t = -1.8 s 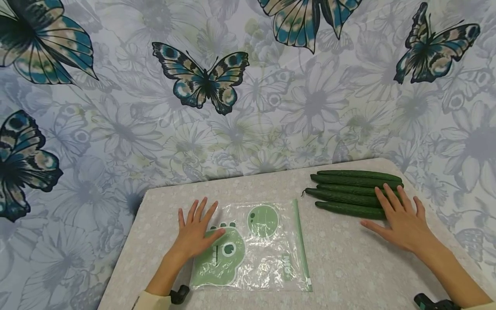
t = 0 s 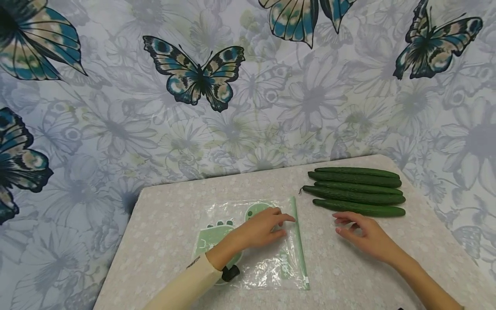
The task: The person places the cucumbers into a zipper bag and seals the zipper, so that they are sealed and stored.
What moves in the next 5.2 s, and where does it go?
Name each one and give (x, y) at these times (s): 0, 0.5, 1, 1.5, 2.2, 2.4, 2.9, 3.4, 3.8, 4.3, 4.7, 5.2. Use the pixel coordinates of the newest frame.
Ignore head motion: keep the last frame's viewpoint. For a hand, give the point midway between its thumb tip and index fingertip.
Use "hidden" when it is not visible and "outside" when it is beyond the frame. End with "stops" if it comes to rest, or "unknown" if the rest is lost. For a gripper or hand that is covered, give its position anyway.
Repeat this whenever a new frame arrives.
clear zipper bag with green dinosaur print: (248, 245) (248, 245) (247, 244) (245, 244) (241, 238) (240, 236) (234, 231) stops
left hand: (285, 228) (291, 231) (288, 233) (282, 232) (265, 220) (260, 214) (256, 212) (261, 214) stops
right hand: (328, 223) (323, 225) (312, 231) (287, 231) (284, 229) (284, 226) (280, 225) (312, 222) (362, 213) (386, 213) (387, 216) (392, 216)

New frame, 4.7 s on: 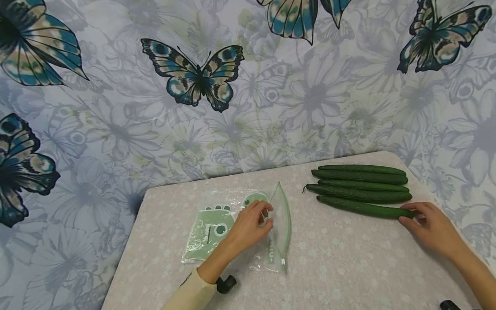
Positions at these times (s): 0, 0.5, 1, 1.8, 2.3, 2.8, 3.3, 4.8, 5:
smooth green cucumber: (366, 209) (367, 210) (360, 210) (321, 219) (298, 223) (278, 223) (271, 225) (268, 227) (267, 227)
left hand: (265, 215) (265, 214) (265, 214) (267, 214) (269, 212) (269, 208) (272, 205) (274, 214) (274, 213)
right hand: (393, 214) (398, 214) (392, 211) (353, 215) (327, 217) (303, 215) (287, 216) (290, 221) (284, 220)

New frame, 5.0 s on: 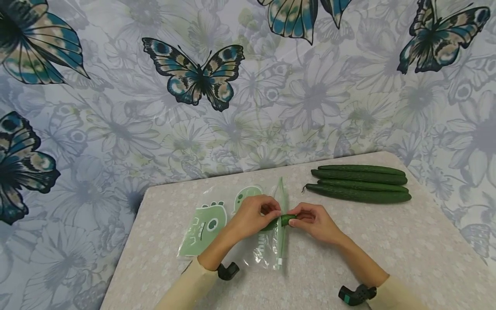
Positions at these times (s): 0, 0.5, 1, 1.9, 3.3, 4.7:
smooth green cucumber: (267, 226) (264, 226) (252, 237) (248, 248) stops
right hand: (284, 220) (277, 218) (277, 229) (276, 235) (393, 199) (397, 192)

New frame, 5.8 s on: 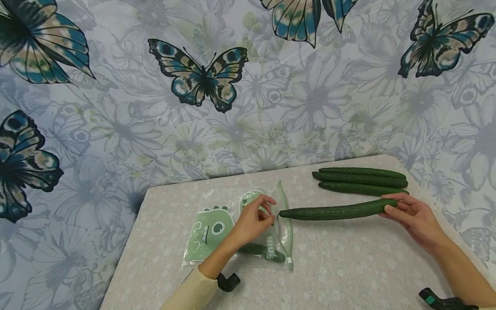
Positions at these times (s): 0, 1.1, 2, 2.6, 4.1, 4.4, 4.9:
long green cucumber with curly stem: (339, 212) (294, 225) (280, 227) (272, 229) (256, 242) stops
right hand: (377, 205) (325, 216) (298, 215) (283, 219) (274, 232) (273, 234) (290, 223)

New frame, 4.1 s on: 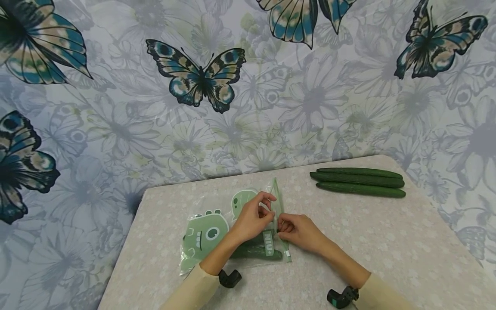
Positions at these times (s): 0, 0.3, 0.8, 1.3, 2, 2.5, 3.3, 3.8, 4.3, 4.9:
slender green cucumber: (360, 189) (360, 189) (360, 189) (360, 189) (360, 189) (361, 190) (362, 184) (349, 187) (337, 195) (313, 203)
right hand: (272, 232) (271, 234) (287, 223) (344, 205) (390, 195) (390, 195) (395, 187) (385, 190) (371, 191) (343, 196)

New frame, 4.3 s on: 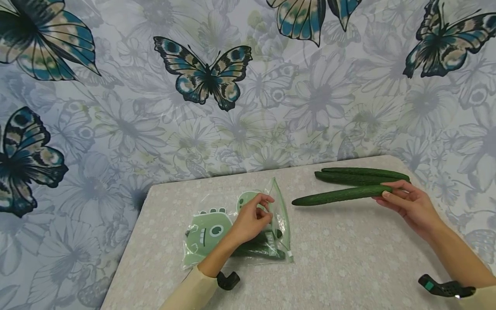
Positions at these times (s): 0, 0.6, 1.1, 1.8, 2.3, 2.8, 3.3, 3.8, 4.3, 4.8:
slender green cucumber: (343, 195) (318, 202) (303, 206) (280, 215) (271, 215) (271, 218) (276, 223) (277, 220) (277, 216) (234, 222)
right hand: (377, 191) (349, 196) (332, 199) (309, 206) (290, 211) (283, 215) (285, 223) (285, 218) (277, 214) (271, 215)

